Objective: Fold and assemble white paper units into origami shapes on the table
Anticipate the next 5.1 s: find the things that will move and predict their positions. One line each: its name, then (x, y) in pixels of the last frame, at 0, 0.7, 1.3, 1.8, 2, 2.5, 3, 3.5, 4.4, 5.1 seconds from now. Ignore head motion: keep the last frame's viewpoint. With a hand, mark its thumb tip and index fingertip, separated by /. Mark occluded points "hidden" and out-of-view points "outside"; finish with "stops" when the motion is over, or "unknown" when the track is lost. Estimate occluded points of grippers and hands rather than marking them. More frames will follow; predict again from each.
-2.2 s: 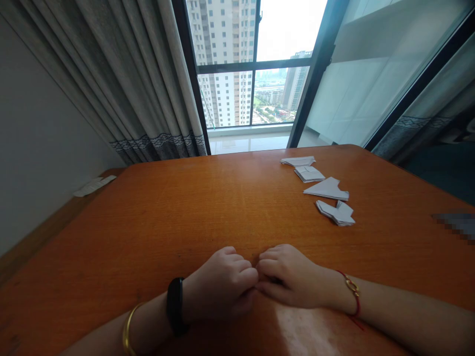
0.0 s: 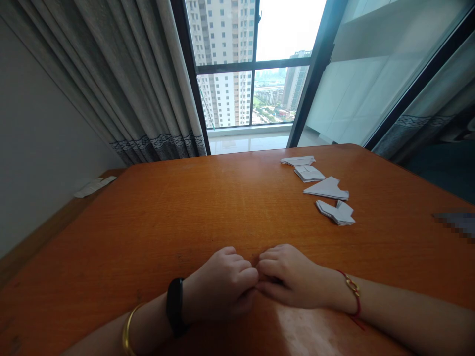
stack of narrow folded white paper units: (298, 160) (298, 160) (298, 160) (274, 176) (269, 179) (245, 214) (245, 219) (232, 222) hidden hidden
stack of square folded white paper units: (309, 173) (309, 173) (309, 173) (309, 173) (309, 173) (282, 181) (258, 201) (258, 201) hidden hidden
stack of triangular folded white paper units: (327, 189) (327, 189) (327, 189) (327, 189) (327, 189) (327, 189) (297, 200) (248, 240) (250, 242) hidden
stack of notched folded white paper units: (336, 213) (336, 213) (336, 213) (336, 213) (336, 213) (336, 213) (336, 213) (336, 213) (261, 206) hidden
left hand: (251, 289)/(247, 291) (254, 290)/(247, 291) (257, 293)/(247, 291) (262, 303)/(247, 291) (261, 297)/(247, 291) (247, 243)/(248, 215) (254, 239)/(244, 197) (219, 202)/(227, 198) (269, 254)/(266, 209) (265, 234)/(267, 209)
right hand: (260, 286)/(267, 289) (260, 287)/(265, 289) (271, 212)/(274, 213) unknown

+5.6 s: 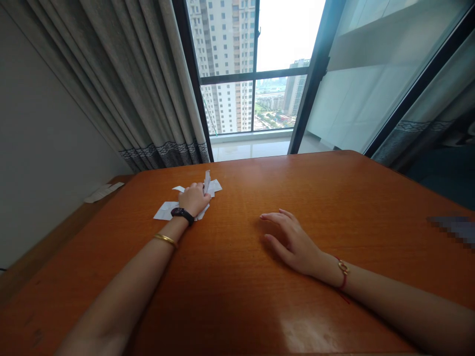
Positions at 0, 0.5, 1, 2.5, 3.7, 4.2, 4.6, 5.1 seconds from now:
left hand: (208, 194)/(205, 189) (172, 188)/(155, 183) (196, 186)/(184, 174) (242, 244)/(232, 255) (244, 250)/(235, 261) stops
right hand: (271, 236)/(263, 219) (269, 238)/(260, 221) (268, 239)/(260, 222) (267, 243)/(258, 236) (266, 249)/(264, 252) stops

